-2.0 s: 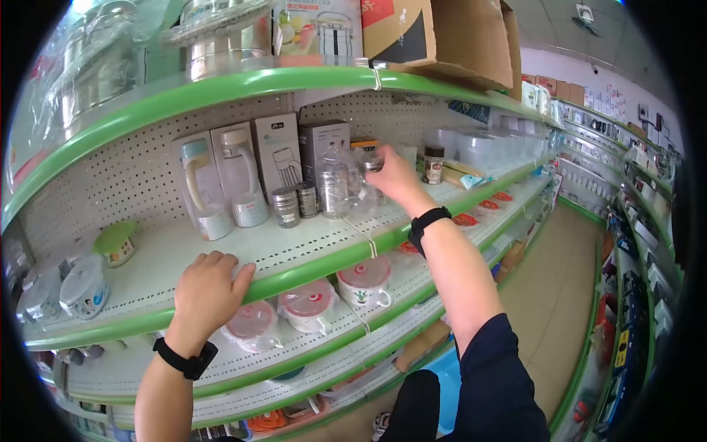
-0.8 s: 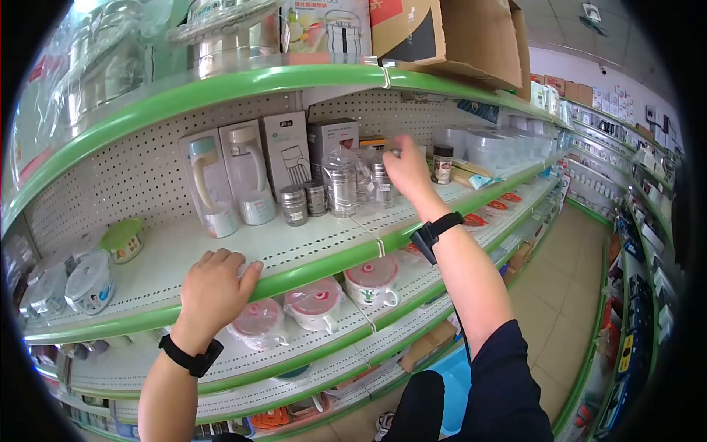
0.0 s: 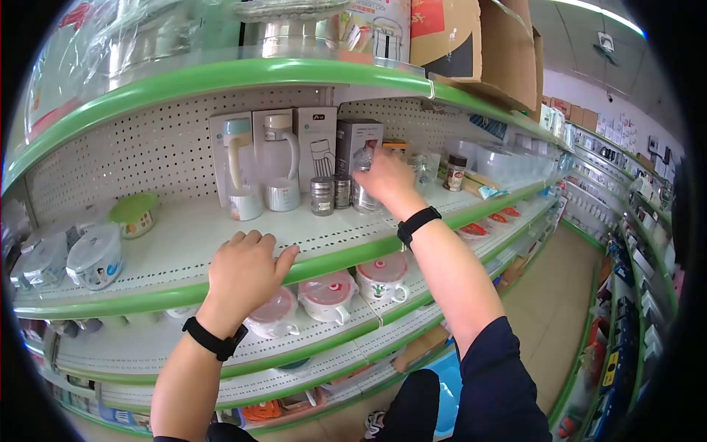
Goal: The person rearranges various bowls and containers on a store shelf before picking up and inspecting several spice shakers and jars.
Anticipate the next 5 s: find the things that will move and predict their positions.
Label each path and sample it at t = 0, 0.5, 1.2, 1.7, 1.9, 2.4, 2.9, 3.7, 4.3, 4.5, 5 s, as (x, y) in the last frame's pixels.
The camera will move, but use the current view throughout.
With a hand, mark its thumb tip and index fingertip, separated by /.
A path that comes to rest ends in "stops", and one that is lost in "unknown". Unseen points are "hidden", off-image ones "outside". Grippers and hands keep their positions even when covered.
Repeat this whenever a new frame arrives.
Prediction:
steel shaker in a loose clear plastic bag: (366, 186) (373, 182) (337, 185) (324, 180) (329, 180) (354, 163) (349, 171) (341, 188) (336, 198) stops
left hand: (288, 252)/(268, 251) (288, 252)/(266, 253) (320, 230)/(298, 213) (321, 202)/(302, 198) (317, 203)/(307, 202) (321, 210)/(291, 194) (324, 222)/(303, 185) (306, 210)/(302, 190) (290, 218)/(289, 202) (281, 229)/(270, 227) (288, 236)/(276, 234)
right hand: (358, 176)/(379, 154) (373, 166)/(389, 150) (353, 167)/(343, 148) (329, 169)/(330, 145) (328, 172)/(333, 152) (375, 143)/(369, 161) (379, 144)/(368, 149) (343, 177)/(351, 156) (332, 197)/(346, 169) (328, 198)/(346, 169) (372, 141)/(383, 132)

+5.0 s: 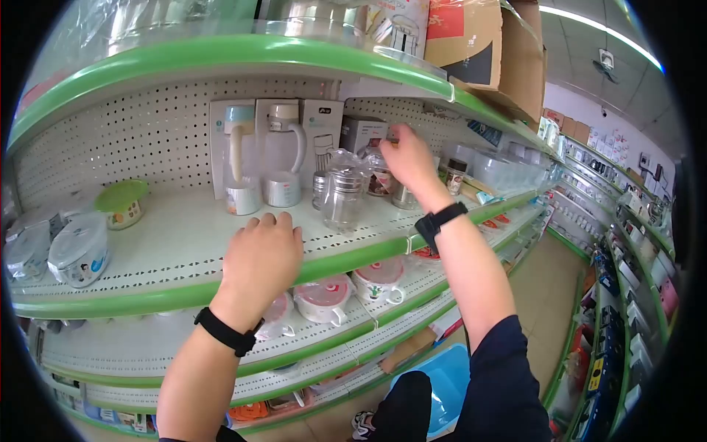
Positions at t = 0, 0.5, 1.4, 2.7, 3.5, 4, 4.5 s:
glass jar with a metal lid and red-and-white label: (379, 175) (374, 167) (365, 152) (465, 183) (462, 184) (455, 184) (446, 181)
right hand: (382, 140)/(393, 131) (367, 164)/(381, 155) (359, 135)/(388, 120) (460, 170)/(482, 159) (458, 174)/(477, 168) (453, 181)/(470, 165) (447, 186)/(471, 171)

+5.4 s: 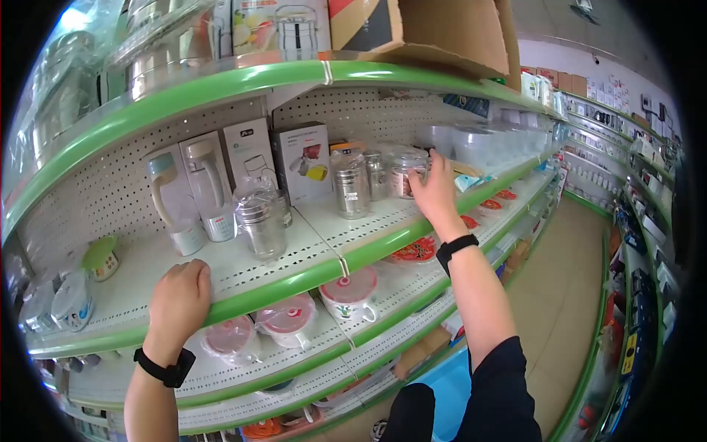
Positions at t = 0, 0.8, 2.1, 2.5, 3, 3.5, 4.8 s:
steel shaker in a loose clear plastic bag: (262, 227) (262, 227) (310, 193) stops
wrapped steel shaker with a white sticker: (351, 189) (342, 183) hidden (337, 184) (340, 186) (341, 183) (344, 182)
left hand: (203, 271)/(202, 272) (203, 271)/(198, 280) (206, 274)/(197, 282) (206, 274)/(198, 283) (206, 273)/(200, 277) (204, 272)/(199, 277) (186, 283)/(179, 265)
right hand: (408, 173)/(432, 153) (344, 198)/(367, 191) (294, 181)/(308, 161) (336, 122)/(351, 114) (342, 194)/(368, 197) (350, 189)/(369, 199) (338, 261)/(347, 239)

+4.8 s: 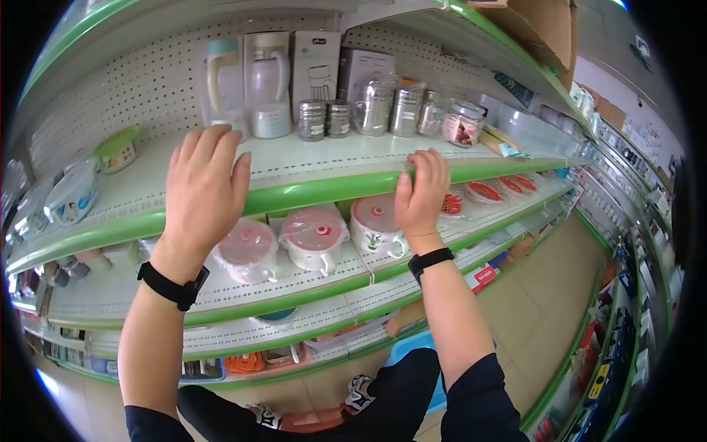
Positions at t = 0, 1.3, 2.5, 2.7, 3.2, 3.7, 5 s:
glass jar with a metal lid and red-and-white label: (463, 124) (463, 124) (463, 124) (463, 124) (461, 119) (459, 117) (465, 108)
left hand: (239, 157)/(237, 134) (136, 197)/(136, 186) (138, 199)/(137, 189) stops
right hand: (400, 175)/(412, 156) (399, 173)/(413, 157) (403, 173)/(416, 156) (457, 143)/(467, 130) (454, 141)/(461, 136) (452, 138)/(461, 134) (421, 150)/(418, 144)

